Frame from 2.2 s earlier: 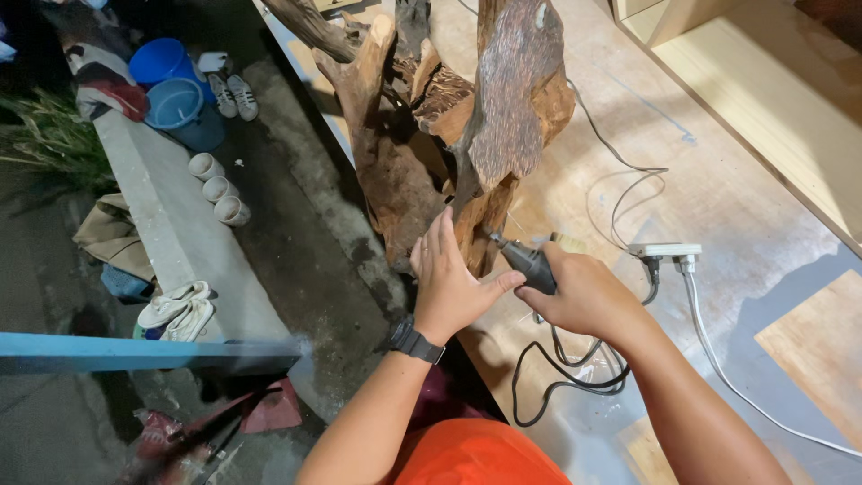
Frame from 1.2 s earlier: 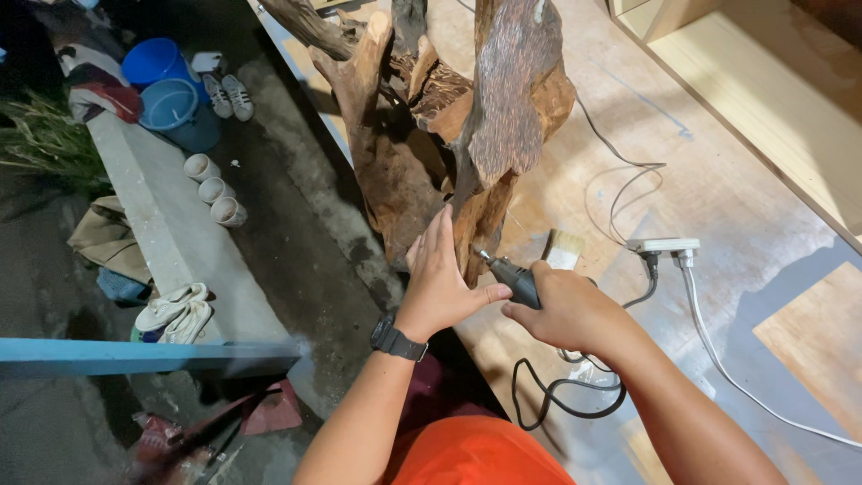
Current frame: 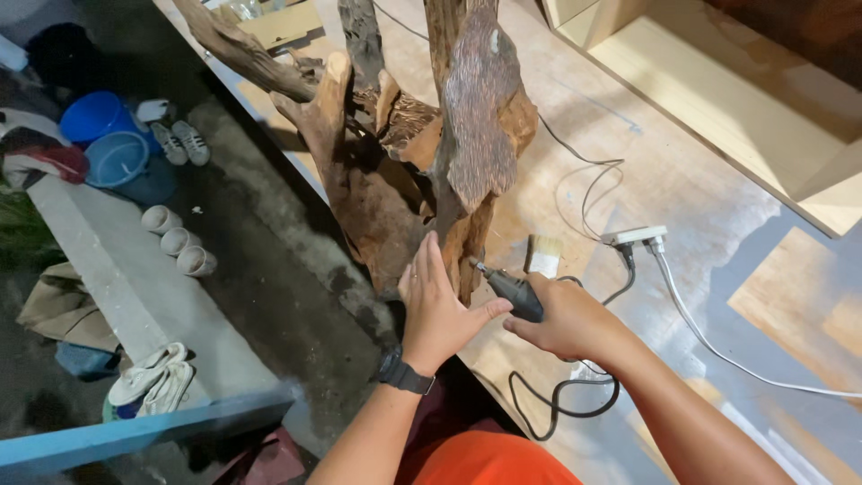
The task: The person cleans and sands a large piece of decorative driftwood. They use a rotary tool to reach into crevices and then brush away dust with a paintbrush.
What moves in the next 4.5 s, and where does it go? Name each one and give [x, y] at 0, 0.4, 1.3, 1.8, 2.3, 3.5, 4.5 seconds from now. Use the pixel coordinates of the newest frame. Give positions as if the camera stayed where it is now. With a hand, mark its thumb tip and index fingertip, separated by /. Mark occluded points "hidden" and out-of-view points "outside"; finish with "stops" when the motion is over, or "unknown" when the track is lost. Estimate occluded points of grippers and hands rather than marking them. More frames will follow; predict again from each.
dark grey corded rotary tool: [520, 295] [524, 296] [522, 287] [520, 282] [515, 288] [466, 336] [471, 336]
left hand: [513, 312]/[433, 233] [517, 313]/[435, 236] [519, 311]/[435, 237] [518, 303]/[433, 233] [510, 314]/[432, 234] [473, 335]/[480, 347] [466, 342]/[478, 350]
right hand: [504, 325]/[519, 295] [514, 327]/[524, 291] [514, 317]/[525, 282] [519, 312]/[529, 279] [515, 317]/[526, 286] [459, 347]/[464, 352] [460, 352]/[472, 350]

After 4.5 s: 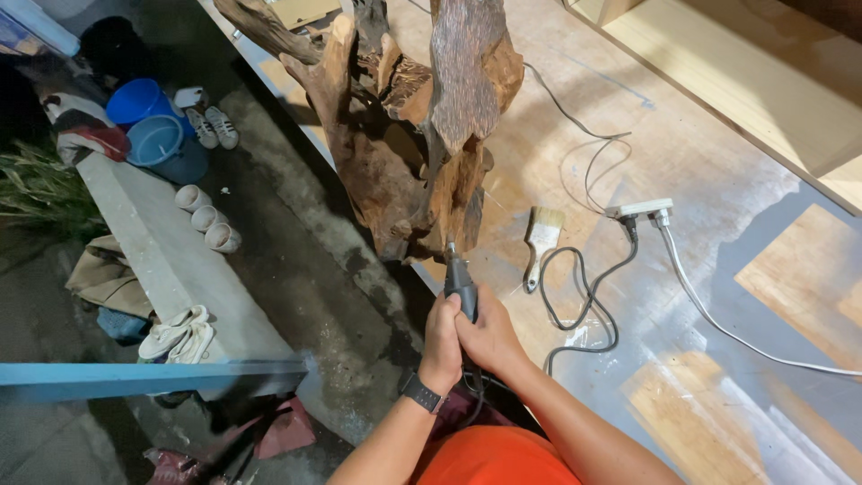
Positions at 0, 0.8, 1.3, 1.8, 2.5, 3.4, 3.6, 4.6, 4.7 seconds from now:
dark grey corded rotary tool: [461, 288] [460, 289] [460, 285] [462, 280] [464, 277] [495, 242] [496, 238] [503, 222] [506, 218]
left hand: [455, 293]/[467, 302] [455, 293]/[466, 300] [453, 291]/[466, 296] [453, 283]/[467, 291] [453, 283]/[468, 291] [486, 244]/[503, 231] [489, 239]/[510, 229] [496, 225]/[520, 221] [498, 222]/[523, 218]
right hand: [449, 302]/[463, 304] [451, 306]/[459, 287] [450, 302]/[458, 285] [451, 298]/[460, 281] [453, 295]/[463, 276] [484, 267]/[497, 239] [488, 263]/[499, 235] [492, 249]/[503, 225] [495, 246]/[508, 222]

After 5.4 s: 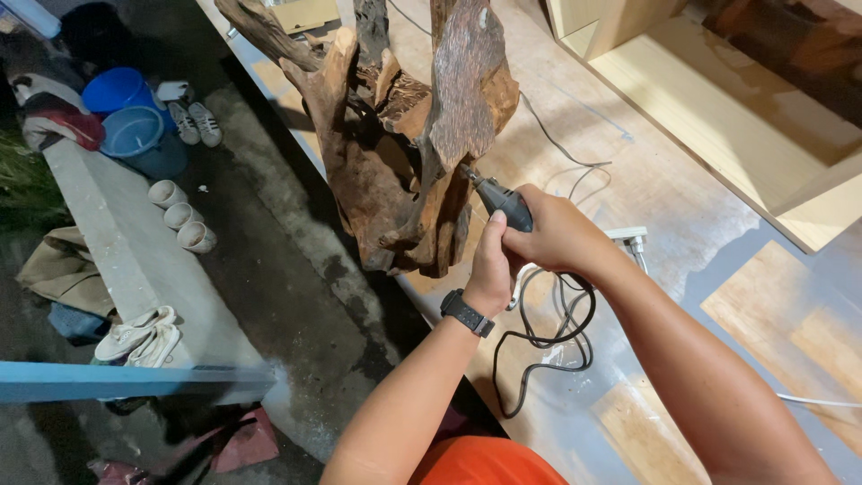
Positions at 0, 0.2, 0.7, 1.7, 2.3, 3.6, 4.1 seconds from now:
dark grey corded rotary tool: [509, 207] [510, 210] [512, 209] [521, 198] [524, 183] stops
left hand: [502, 211]/[522, 202] [503, 217]/[524, 206] [505, 215]/[527, 206] [508, 304]/[513, 300] [438, 272]/[385, 228] [441, 260]/[393, 219] [442, 259]/[395, 219]
right hand: [500, 229]/[515, 204] [502, 231]/[516, 209] [499, 233]/[513, 206] [523, 228]/[532, 194] [535, 213]/[537, 174] [529, 209]/[537, 174] [528, 209]/[529, 165]

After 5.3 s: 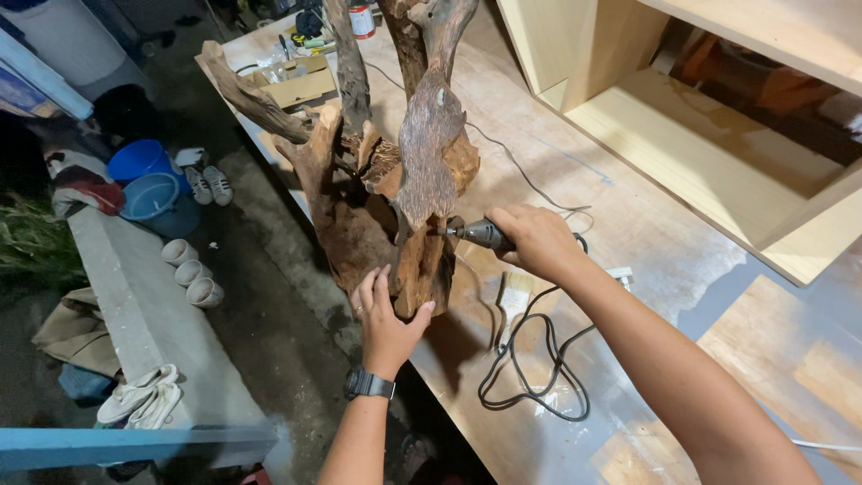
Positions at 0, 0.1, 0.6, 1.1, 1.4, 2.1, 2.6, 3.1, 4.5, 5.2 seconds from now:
dark grey corded rotary tool: [492, 236] [491, 232] [490, 233] [490, 240] [490, 237] [489, 230] [484, 237] [464, 249] stops
right hand: [499, 251]/[501, 228] [496, 248]/[499, 223] [499, 249]/[497, 224] [504, 264]/[505, 237] [499, 261]/[504, 232] [487, 255]/[493, 214] [480, 258]/[484, 221] [442, 260]/[461, 234] [438, 260]/[458, 231] [440, 259]/[458, 228]

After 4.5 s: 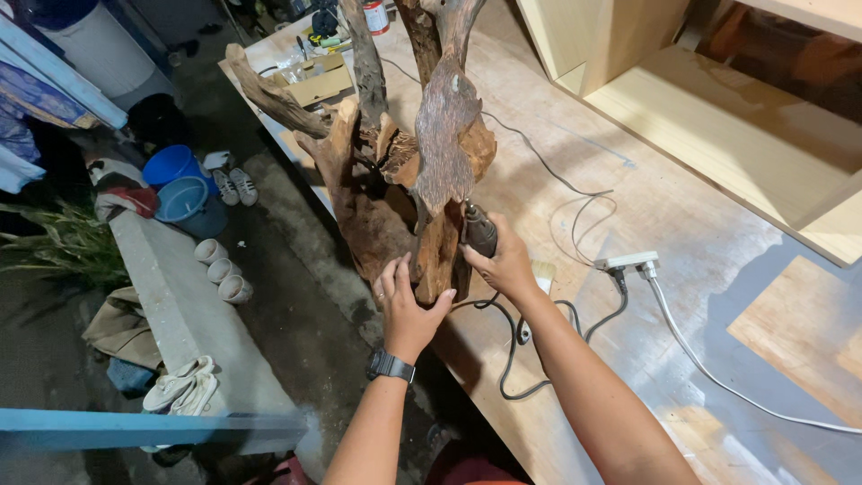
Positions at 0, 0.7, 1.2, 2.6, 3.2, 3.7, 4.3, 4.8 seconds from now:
dark grey corded rotary tool: [481, 233] [483, 231] [477, 235] [477, 235] [477, 235] [516, 275] [600, 348] [624, 370]
left hand: [451, 290]/[409, 252] [451, 292]/[409, 254] [452, 294]/[409, 254] [453, 294]/[409, 254] [452, 292]/[409, 253] [455, 332]/[420, 294] [574, 415]/[571, 406] [610, 407]/[605, 415]
right hand: [460, 247]/[479, 217] [462, 246]/[478, 215] [458, 255]/[469, 217] [471, 256]/[473, 222] [470, 254]/[475, 222] [499, 293]/[509, 265] [619, 331]/[599, 326] [623, 394]/[635, 361]

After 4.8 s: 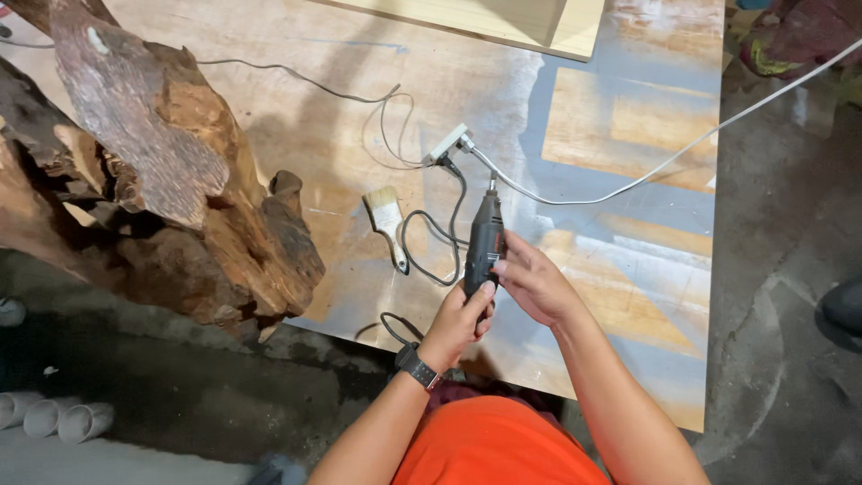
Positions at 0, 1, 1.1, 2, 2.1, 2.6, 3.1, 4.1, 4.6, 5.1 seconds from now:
dark grey corded rotary tool: [483, 247] [508, 237] [517, 236] [517, 233] [522, 237] [529, 248] [550, 250] [512, 254] [526, 262] [505, 269]
white-handled paintbrush: [387, 221] [386, 220] [388, 219] [430, 233] [429, 232] [558, 190] [638, 240] [598, 218] [613, 234] [570, 240]
left hand: [489, 283]/[491, 291] [413, 266]/[394, 264] [417, 263]/[392, 263] [449, 283]/[457, 276] [448, 284]/[457, 277] [539, 276]/[515, 278] [555, 277]/[543, 269] [511, 272]/[528, 268] [535, 279]/[522, 284] [505, 294]/[484, 269]
right hand: [493, 266]/[488, 231] [500, 254]/[512, 235] [509, 255]/[523, 234] [507, 241]/[523, 224] [481, 251]/[486, 233] [577, 237]/[576, 208] [668, 251]/[682, 249] [633, 226]/[623, 221] [632, 237]/[632, 231] [572, 248]/[575, 236]

